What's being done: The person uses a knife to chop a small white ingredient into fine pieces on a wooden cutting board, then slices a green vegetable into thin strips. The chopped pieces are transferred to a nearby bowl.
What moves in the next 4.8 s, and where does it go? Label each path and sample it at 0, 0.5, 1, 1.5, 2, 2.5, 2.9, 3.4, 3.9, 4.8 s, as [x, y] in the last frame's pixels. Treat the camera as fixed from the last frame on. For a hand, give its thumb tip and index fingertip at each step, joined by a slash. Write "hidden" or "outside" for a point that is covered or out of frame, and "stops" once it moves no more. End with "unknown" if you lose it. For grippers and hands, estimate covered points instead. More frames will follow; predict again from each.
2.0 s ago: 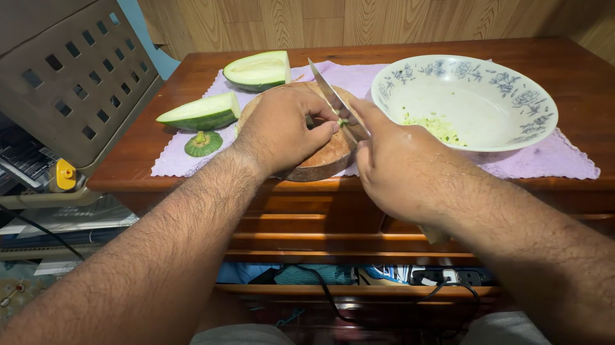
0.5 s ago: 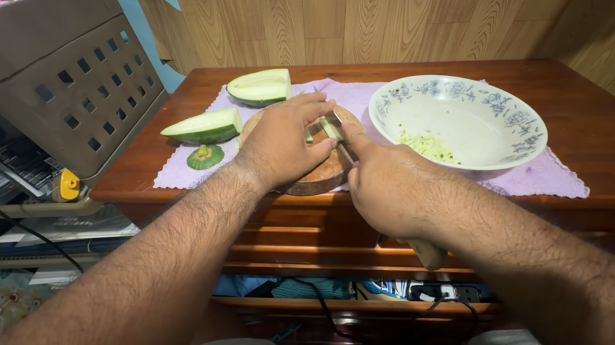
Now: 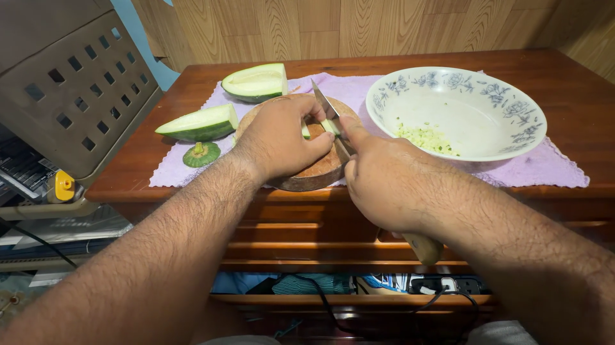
kitchen knife with wooden handle: [340, 136] [337, 135] [337, 140] [336, 140] [334, 138] [337, 127] [334, 130] [329, 120] stops
left hand: [329, 137]/[317, 121] [327, 140]/[315, 123] [325, 141]/[321, 90] [322, 139]/[317, 92] [321, 138]/[315, 93] [319, 136]/[319, 127] [318, 137]/[316, 134] stops
right hand: [362, 163]/[356, 117] [356, 162]/[348, 113] [356, 162]/[345, 112] [356, 158]/[344, 107] [354, 166]/[345, 113] [354, 152]/[346, 106] [356, 149]/[337, 110] [350, 148]/[327, 103] [348, 151]/[339, 112] [345, 149]/[339, 112]

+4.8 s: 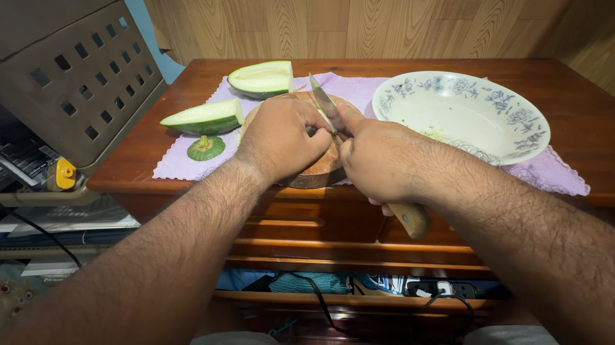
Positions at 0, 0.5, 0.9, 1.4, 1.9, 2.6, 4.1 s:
kitchen knife with wooden handle: [335, 118] [335, 119] [338, 121] [346, 121] [369, 125] [404, 125] [351, 119]
pale zucchini stick: [329, 123] [326, 124] [324, 122] [329, 123] [344, 99] stops
green-edged zucchini strip: [312, 126] [312, 126] [312, 126] [312, 126] [312, 126] [312, 126] [342, 126]
left hand: [324, 133]/[325, 132] [320, 134]/[324, 129] [326, 128]/[316, 103] [334, 133]/[314, 110] [326, 125]/[310, 101] [323, 87]/[325, 85] [322, 132]/[333, 128]
right hand: [353, 145]/[347, 109] [348, 145]/[339, 103] [349, 146]/[342, 104] [361, 139]/[349, 135] [399, 162]/[383, 133] [449, 168]/[424, 133] [361, 144]/[360, 131]

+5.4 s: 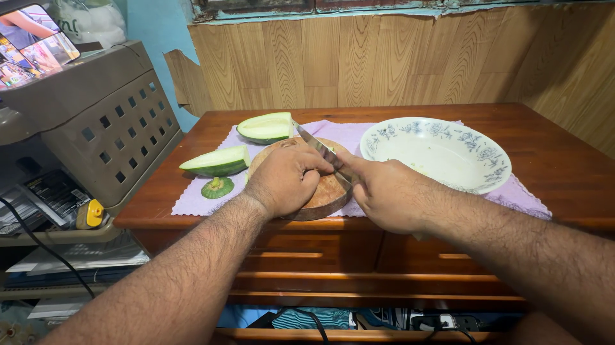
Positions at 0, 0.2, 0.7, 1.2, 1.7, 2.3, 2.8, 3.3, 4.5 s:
kitchen knife with wooden handle: [334, 160] [334, 161] [335, 166] [336, 165] [345, 170] [357, 163] [359, 162] [353, 171] [346, 179]
green-edged zucchini strip: hidden hidden [322, 162] [327, 166] [327, 166] [330, 179] [325, 172] [334, 175] [327, 173]
left hand: [314, 173]/[328, 172] [313, 173]/[327, 169] [308, 161]/[313, 132] [303, 153]/[290, 153] [293, 160]/[286, 155] [315, 176]/[317, 171] [299, 170]/[298, 168] [313, 185]/[327, 176] [306, 174]/[312, 131]
right hand: [354, 186]/[340, 155] [355, 187]/[342, 153] [358, 185]/[341, 145] [354, 187]/[333, 149] [367, 191]/[344, 157] [383, 188]/[364, 154] [385, 186]/[363, 151] [377, 194]/[363, 165] [364, 203]/[372, 199]

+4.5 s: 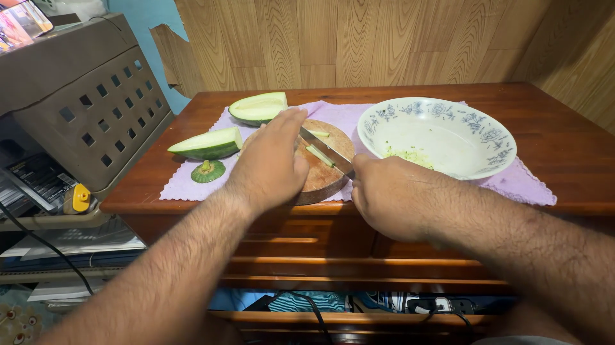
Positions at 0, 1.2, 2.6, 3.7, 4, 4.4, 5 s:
kitchen knife with wooden handle: [340, 162] [333, 157] [345, 150] [339, 165] [351, 159] [368, 146] [372, 142]
green-edged zucchini strip: [320, 155] [314, 152] [312, 163] stops
thin zucchini strip: hidden hidden hidden hidden [305, 119] [303, 164] [304, 173]
left hand: [297, 156]/[303, 109] [290, 154]/[297, 126] [294, 166]/[306, 158] [310, 143]/[312, 142] [295, 115]/[292, 119] [281, 147]/[298, 152] [305, 145]/[320, 133]
right hand: [359, 187]/[368, 183] [349, 178]/[356, 174] [352, 167]/[374, 183] [362, 198]/[348, 169] [385, 198]/[370, 167] [381, 171]/[377, 148] [389, 169]/[383, 148]

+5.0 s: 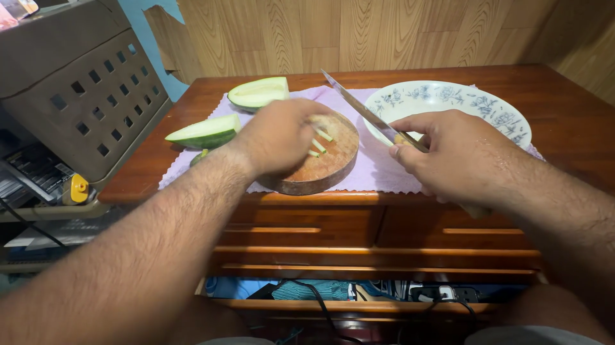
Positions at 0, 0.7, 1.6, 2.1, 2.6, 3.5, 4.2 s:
kitchen knife with wooden handle: [381, 126] [354, 130] [341, 135] [338, 132] [337, 138] stops
left hand: [308, 129]/[324, 117] [314, 144]/[320, 137] [314, 149]/[322, 143] [315, 150]/[324, 144] [299, 124]/[308, 94] [299, 137]/[307, 115] [298, 122]/[307, 103]
right hand: [398, 153]/[392, 132] [363, 147]/[365, 148] [348, 149]/[359, 151] [347, 148]/[368, 160] [350, 150]/[364, 152] [349, 156]/[360, 162] [354, 160]/[364, 163]

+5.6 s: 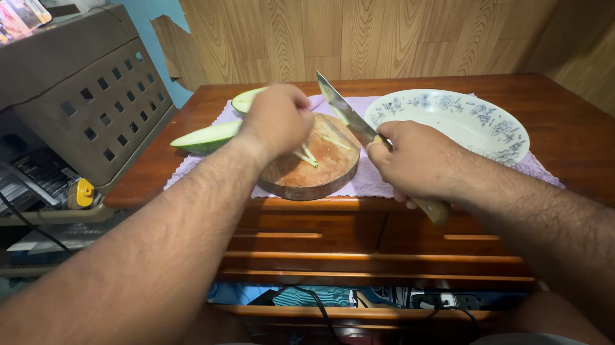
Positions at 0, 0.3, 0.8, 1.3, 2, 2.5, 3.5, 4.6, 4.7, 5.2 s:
kitchen knife with wooden handle: [362, 128] [360, 132] [385, 120] [388, 128] [383, 134] [380, 139] [357, 143] [347, 142] [348, 142] [343, 139]
green-edged zucchini strip: [308, 153] [308, 153] [308, 153] [308, 153] [325, 150] [336, 149] [347, 145] [340, 151] stops
left hand: [309, 110]/[307, 107] [330, 100]/[330, 112] [337, 150]/[343, 147] [309, 134]/[306, 133] [325, 160]/[328, 156] [328, 155]/[330, 150] [338, 153]/[340, 150] [340, 160]/[337, 158] stops
right hand: [369, 149]/[375, 163] [364, 144]/[365, 165] [385, 131]/[384, 148] [390, 141]/[393, 164] [383, 151]/[385, 169] [381, 157]/[386, 174] [370, 168]/[382, 177] [362, 170]/[373, 168] [362, 169]/[373, 166] [354, 162]/[370, 167]

